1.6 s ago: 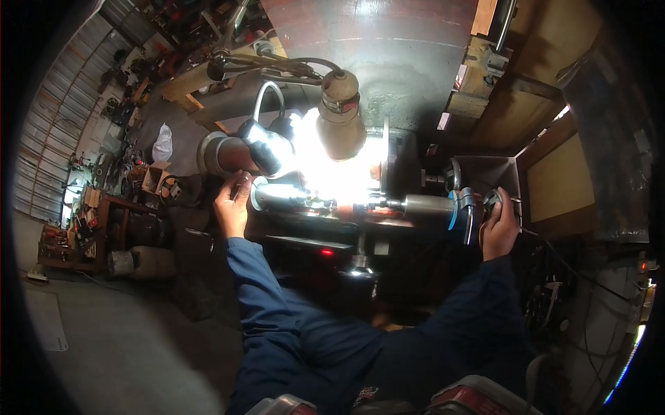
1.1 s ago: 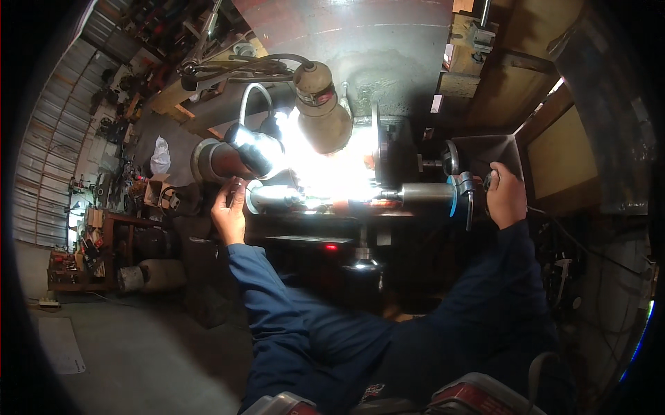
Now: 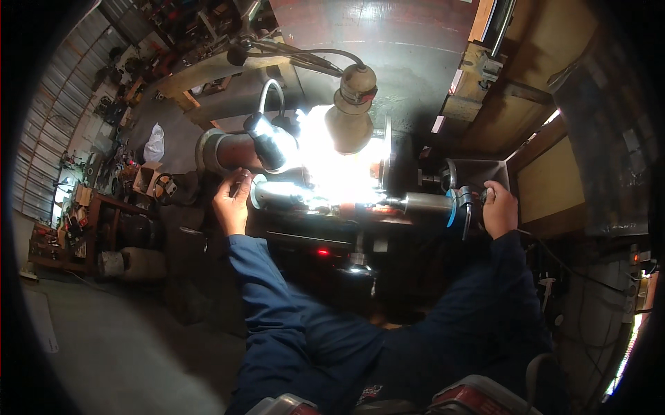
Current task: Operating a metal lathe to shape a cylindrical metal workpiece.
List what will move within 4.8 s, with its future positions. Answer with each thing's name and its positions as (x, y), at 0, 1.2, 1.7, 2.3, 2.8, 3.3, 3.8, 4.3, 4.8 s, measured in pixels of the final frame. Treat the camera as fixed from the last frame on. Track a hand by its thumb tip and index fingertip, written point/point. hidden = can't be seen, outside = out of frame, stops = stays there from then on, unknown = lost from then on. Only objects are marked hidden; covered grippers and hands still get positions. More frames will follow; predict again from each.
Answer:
right hand: (490, 190)/(488, 184) (487, 191)/(486, 190) (492, 196)/(490, 187) (492, 191)/(496, 180) (493, 205)/(500, 191) (493, 190)/(492, 189) (497, 205)/(497, 194) (488, 190)/(486, 190) (487, 190)/(484, 191)

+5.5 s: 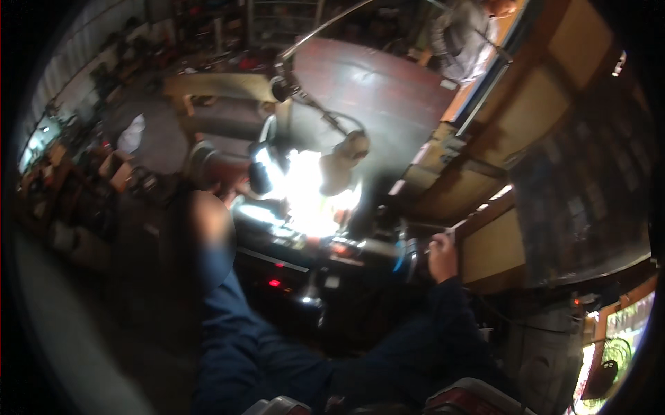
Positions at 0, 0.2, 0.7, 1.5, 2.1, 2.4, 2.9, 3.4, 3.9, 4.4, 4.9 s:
chrome spoked handwheel: (430, 252) (435, 258) (429, 257) (427, 261) (430, 257) (431, 259) (432, 260) (429, 260) (436, 267) (430, 262) (430, 265)
left hand: (231, 193)/(219, 189) (213, 220)/(202, 220) (331, 307)/(301, 296) (323, 311)/(302, 298) (297, 306)/(294, 294) (273, 305)/(277, 298) (291, 297)/(296, 284) (238, 192)/(236, 189) (232, 198)/(229, 195) (233, 196)/(230, 191) (231, 193)/(232, 183)
right hand: (435, 242)/(437, 235) (439, 262)/(455, 245) (427, 268)/(442, 253) (416, 274)/(435, 265) (434, 257)/(444, 242) (432, 263)/(443, 249) (432, 266)/(444, 247) (432, 241)/(432, 241) (426, 256)/(425, 253) (429, 246)/(428, 245) (431, 270)/(443, 259)

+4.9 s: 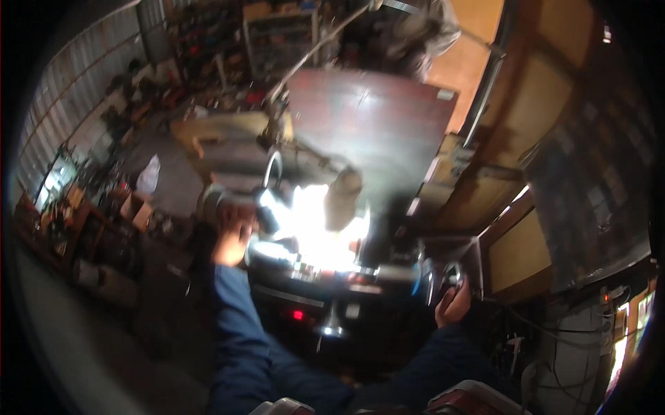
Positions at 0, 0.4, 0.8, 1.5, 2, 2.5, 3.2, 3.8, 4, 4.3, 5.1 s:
chrome spoked handwheel: (451, 282) (457, 279) (456, 280) (458, 279) (461, 283) (458, 280) (454, 276) (460, 279) (458, 269) (455, 283) (459, 275)
left hand: (247, 229)/(248, 218) (251, 225)/(247, 215) (246, 226)/(241, 214) (246, 226)/(235, 202) (245, 228)/(237, 203) (246, 226)/(235, 203) (250, 224)/(246, 219) (250, 227)/(242, 207) (247, 221)/(244, 219) (251, 230)/(248, 219) (253, 228)/(237, 206)
right hand: (452, 288)/(464, 275) (444, 294)/(450, 281) (449, 295)/(463, 282) (453, 261)/(451, 261) (436, 270)/(439, 276) (441, 258)/(447, 266) (456, 283)/(471, 268) (451, 266)/(450, 266) (458, 251)/(458, 247) (453, 291)/(467, 278) (446, 288)/(457, 278)

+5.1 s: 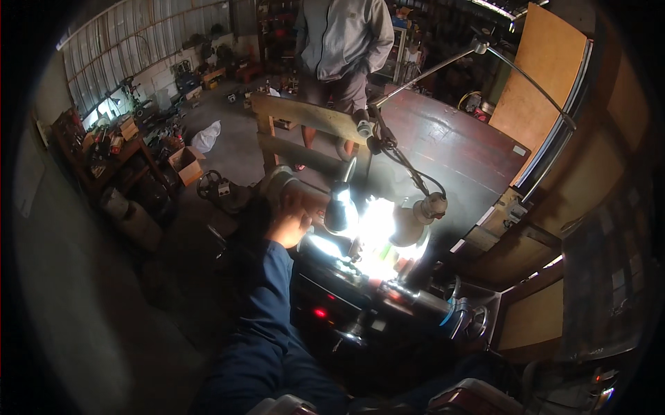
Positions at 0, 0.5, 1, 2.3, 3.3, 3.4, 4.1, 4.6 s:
right hand: (461, 331)/(474, 325) (475, 332)/(494, 317) (478, 310)/(474, 309) (464, 333)/(476, 322) (459, 336)/(469, 325) (459, 336)/(471, 325) (463, 337)/(470, 327) (483, 315)/(492, 302)

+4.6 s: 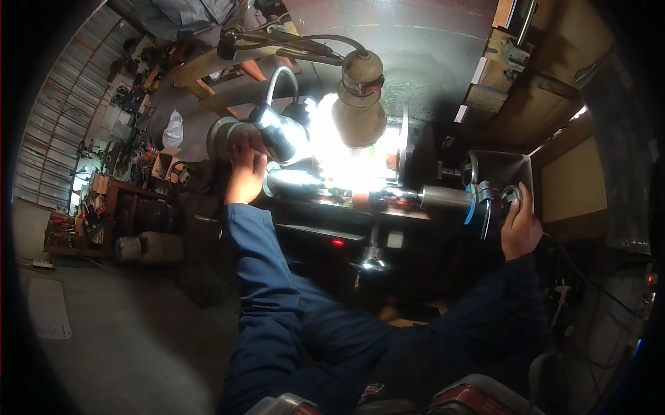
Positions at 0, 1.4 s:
right hand: (516, 201)/(523, 181) (511, 185)/(509, 185)

